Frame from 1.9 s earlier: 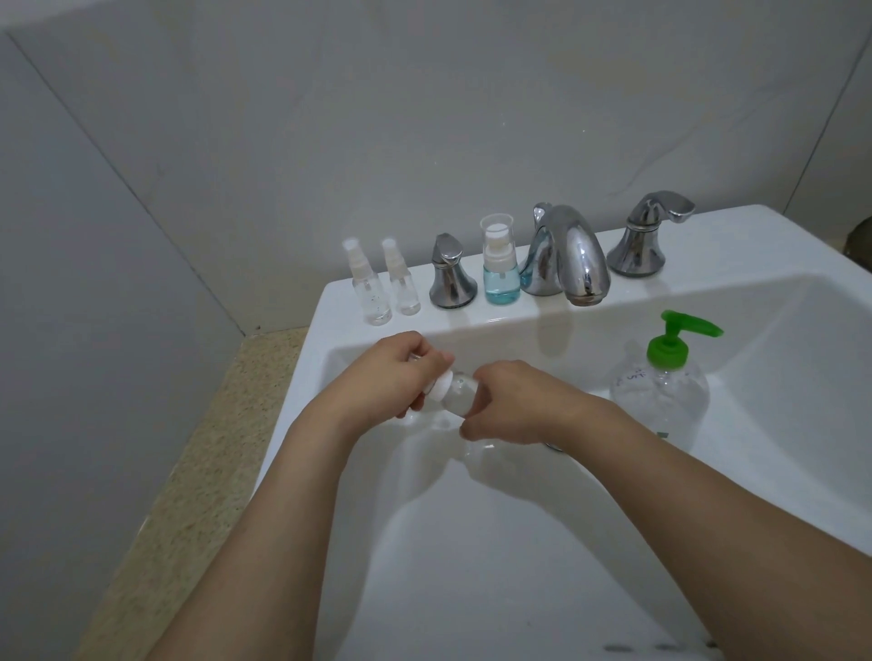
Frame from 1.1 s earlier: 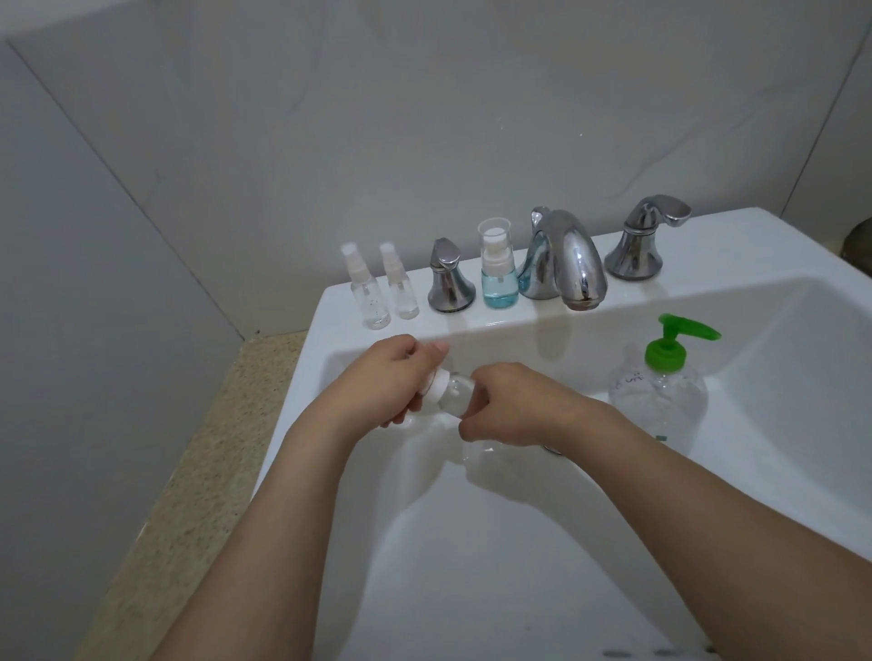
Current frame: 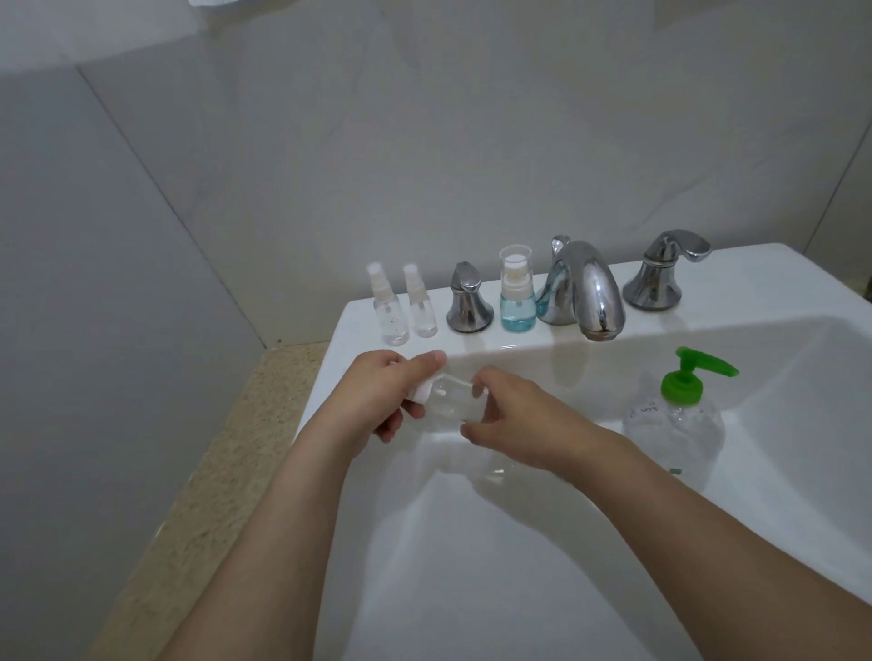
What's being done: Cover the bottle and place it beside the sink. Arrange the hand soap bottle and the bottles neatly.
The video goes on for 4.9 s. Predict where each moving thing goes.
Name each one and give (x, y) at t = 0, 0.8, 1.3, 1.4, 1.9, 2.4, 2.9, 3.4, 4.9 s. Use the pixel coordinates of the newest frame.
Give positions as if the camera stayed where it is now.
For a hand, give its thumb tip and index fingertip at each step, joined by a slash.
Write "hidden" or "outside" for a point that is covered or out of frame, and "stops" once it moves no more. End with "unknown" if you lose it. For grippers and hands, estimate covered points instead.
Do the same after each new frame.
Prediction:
large clear spray bottle: (450, 398) (456, 400) (453, 411) (454, 414) (363, 387) (215, 388) (258, 411) hidden (265, 386)
soap bottle with green pump: (674, 428) (674, 428) (674, 428) (674, 428) (674, 428) (674, 428) (674, 428) (674, 428) (720, 427)
left hand: (439, 354)/(423, 382) (453, 347)/(430, 376) (442, 360)/(430, 383) (453, 367)/(434, 387) (350, 358)/(321, 344) (204, 352)/(193, 354) (245, 369)/(241, 375) (266, 355)/(229, 311) (776, 455)/(700, 397)
right hand: (458, 425)/(471, 396) (454, 445)/(478, 426) (471, 469)/(470, 456) (466, 472)/(471, 457) (372, 437)/(390, 386) (274, 420)/(293, 348) (290, 424)/(307, 364) (353, 423)/(375, 356) (808, 426)/(783, 436)

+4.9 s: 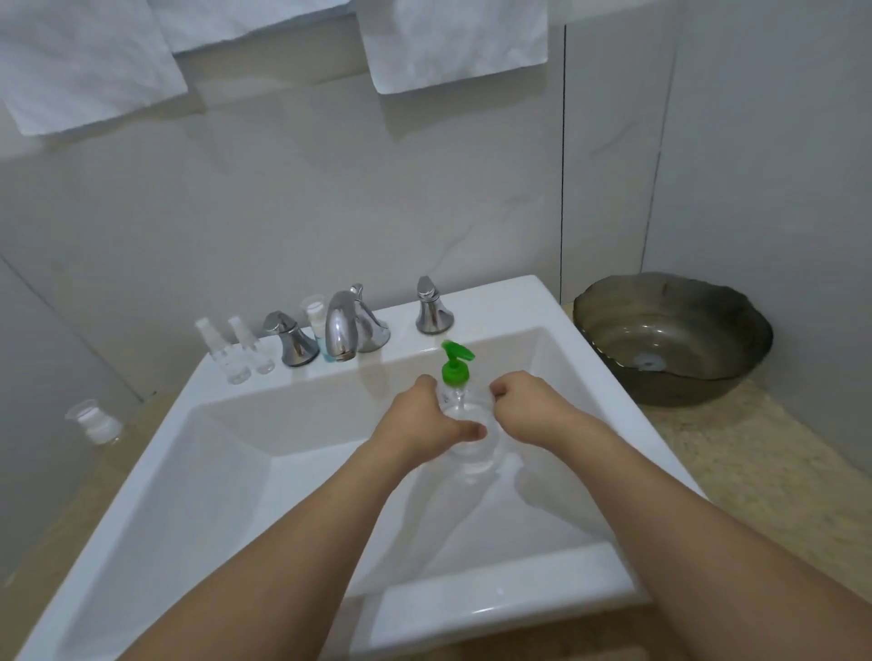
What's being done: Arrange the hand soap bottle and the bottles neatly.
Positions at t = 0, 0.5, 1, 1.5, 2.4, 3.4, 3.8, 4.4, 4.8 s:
soap bottle with green pump: (467, 416) (510, 301) (514, 286) (513, 275) stops
spray bottle with blue liquid: (319, 324) (319, 324) (319, 324) (319, 324) (319, 324) (292, 299) (317, 192) (654, 252) (682, 307)
small clear spray bottle: (252, 346) (252, 346) (252, 346) (252, 346) (252, 346) (235, 315) (358, 295) (587, 259) (624, 313)
left hand: (485, 429)/(444, 395) (542, 328)/(497, 298) (530, 287)/(485, 262) (515, 291)/(486, 271) (182, 250)/(177, 232) (208, 280)/(209, 282) (232, 151)/(226, 156) (582, 213)/(573, 218) (618, 283)/(613, 282)
right hand: (512, 406)/(500, 416) (562, 313)/(543, 319) (553, 276)/(537, 282) (552, 287)/(549, 269) (282, 253)/(275, 212) (287, 268)/(291, 257) (317, 152)/(328, 148) (654, 217)/(647, 208) (680, 280)/(674, 274)

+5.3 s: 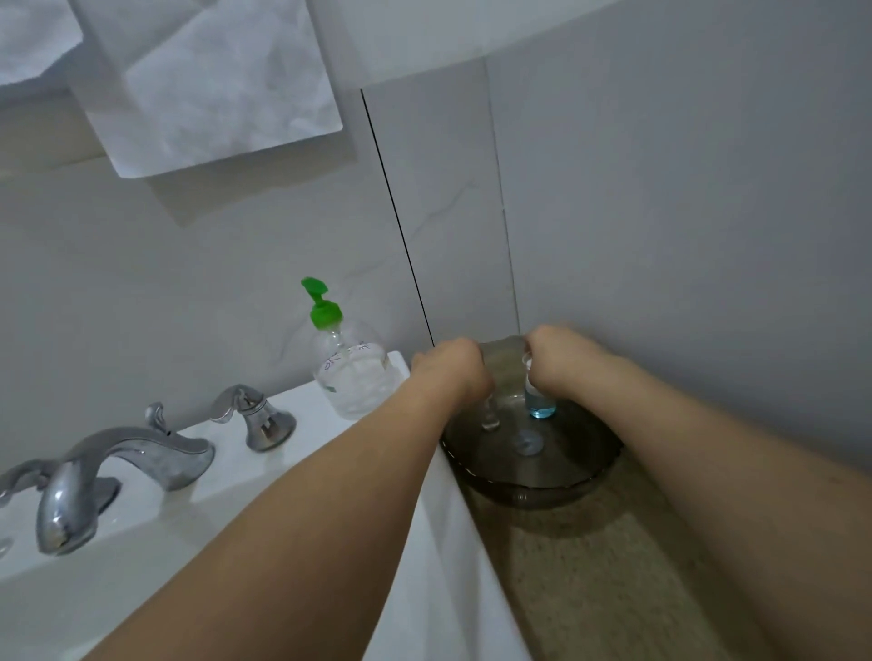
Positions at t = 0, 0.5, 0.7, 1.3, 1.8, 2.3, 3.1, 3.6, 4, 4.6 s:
left hand: (475, 376)/(476, 373) (478, 380)/(478, 371) (480, 389)/(479, 370) (475, 374)/(467, 352) (462, 363)/(449, 337) (275, 331)/(269, 286) outside outside outside outside
right hand: (539, 367)/(531, 358) (529, 369)/(523, 349) (528, 369)/(523, 349) (533, 376)/(524, 352) (521, 358)/(517, 318) (396, 321)/(403, 253) outside outside outside outside

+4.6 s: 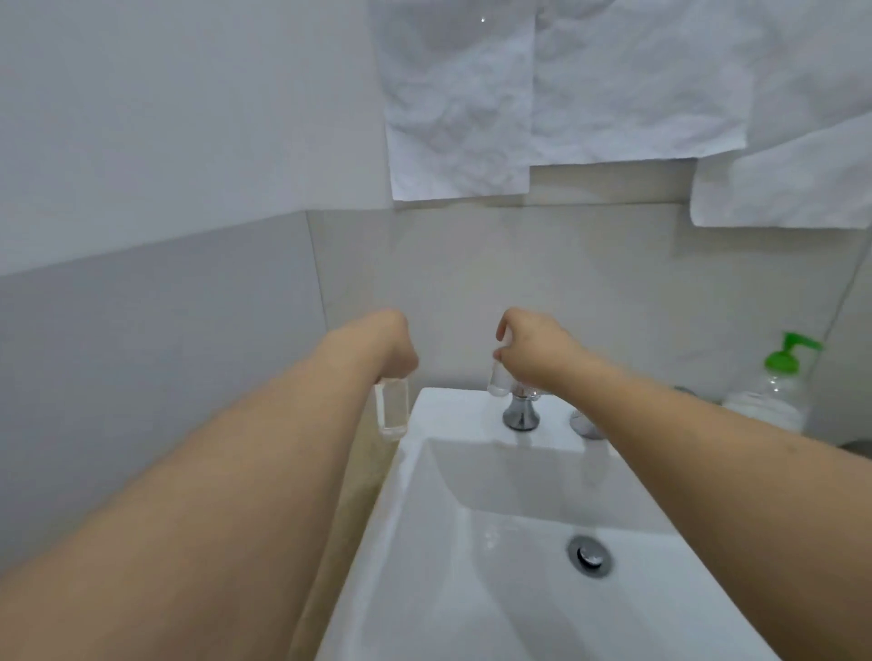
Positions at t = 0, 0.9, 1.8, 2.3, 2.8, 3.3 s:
large clear spray bottle: (392, 399) (844, 401) outside outside outside outside
small clear spray bottle: (501, 371) outside outside outside stops
left hand: (393, 359)/(390, 361) (845, 353)/(820, 344) outside outside outside outside
right hand: (501, 345)/(499, 335) outside outside outside outside outside

